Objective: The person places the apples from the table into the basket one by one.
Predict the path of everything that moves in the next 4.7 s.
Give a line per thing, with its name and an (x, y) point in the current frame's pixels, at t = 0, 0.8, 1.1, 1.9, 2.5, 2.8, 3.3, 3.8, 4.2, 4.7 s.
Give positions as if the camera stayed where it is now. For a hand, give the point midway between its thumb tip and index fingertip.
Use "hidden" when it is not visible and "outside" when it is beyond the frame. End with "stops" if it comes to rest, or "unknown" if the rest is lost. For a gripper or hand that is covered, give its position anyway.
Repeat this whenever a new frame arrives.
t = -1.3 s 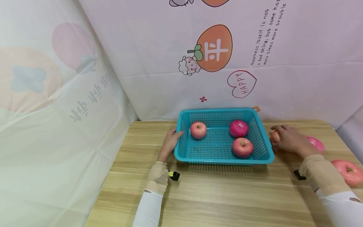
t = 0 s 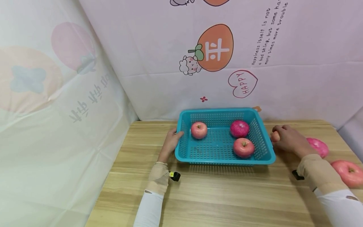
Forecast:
red-yellow apple: (281, 138) (283, 136) (283, 135) (281, 132) (279, 130) (280, 128) (279, 125) (277, 123) (272, 121) (264, 120)
right hand: (276, 136) (276, 134) (275, 132) (273, 130) (271, 129) (274, 127) (273, 124) (269, 121) (264, 121) (257, 119)

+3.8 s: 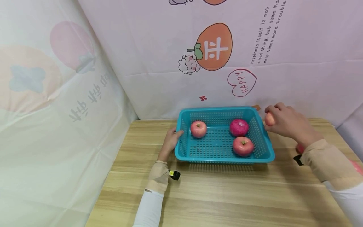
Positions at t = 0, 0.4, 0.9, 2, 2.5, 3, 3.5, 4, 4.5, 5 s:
red-yellow apple: (276, 121) (271, 120) (263, 119) (248, 120) (239, 123) (232, 123) (226, 124) (219, 128) (212, 132) (208, 136)
right hand: (268, 119) (264, 120) (256, 117) (241, 121) (233, 123) (227, 125) (221, 126) (214, 131) (209, 137) (204, 140)

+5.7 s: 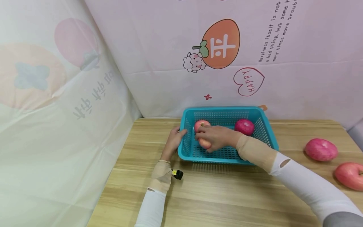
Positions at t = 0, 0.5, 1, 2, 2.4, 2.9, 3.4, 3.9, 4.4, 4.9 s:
red-yellow apple: (208, 140) (205, 143) (204, 146) stops
right hand: (204, 146) (204, 149) (202, 152) (201, 153) (201, 153) (201, 151) (202, 150) (207, 144) (214, 141) (224, 139)

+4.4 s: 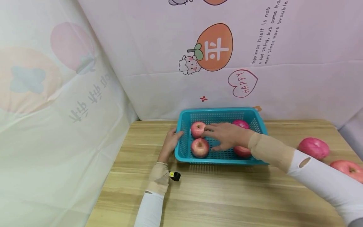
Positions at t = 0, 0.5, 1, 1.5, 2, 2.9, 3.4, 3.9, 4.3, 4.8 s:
right hand: (210, 142) (220, 140) (227, 137) (233, 133) (242, 127) (255, 123) (264, 124) (274, 125) (281, 126) (290, 130)

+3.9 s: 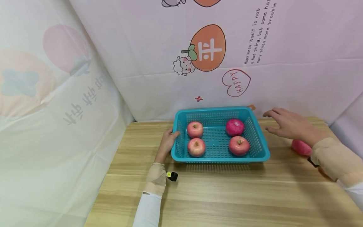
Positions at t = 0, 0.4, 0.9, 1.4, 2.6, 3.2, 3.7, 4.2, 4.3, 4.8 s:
right hand: (267, 123) (274, 124) (283, 127) (292, 131) (298, 139) (297, 142) stops

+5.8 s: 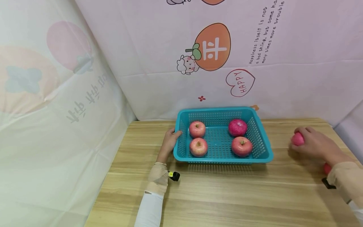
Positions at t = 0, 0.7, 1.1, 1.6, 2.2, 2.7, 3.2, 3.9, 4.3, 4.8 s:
bright pink apple: (305, 141) (302, 136) (299, 134) (296, 132) (294, 130) (291, 129) (287, 128) (280, 125) (276, 122) (271, 121)
right hand: (297, 139) (293, 134) (291, 132) (288, 131) (285, 129) (283, 127) (278, 127) (271, 124) (267, 121) (262, 121)

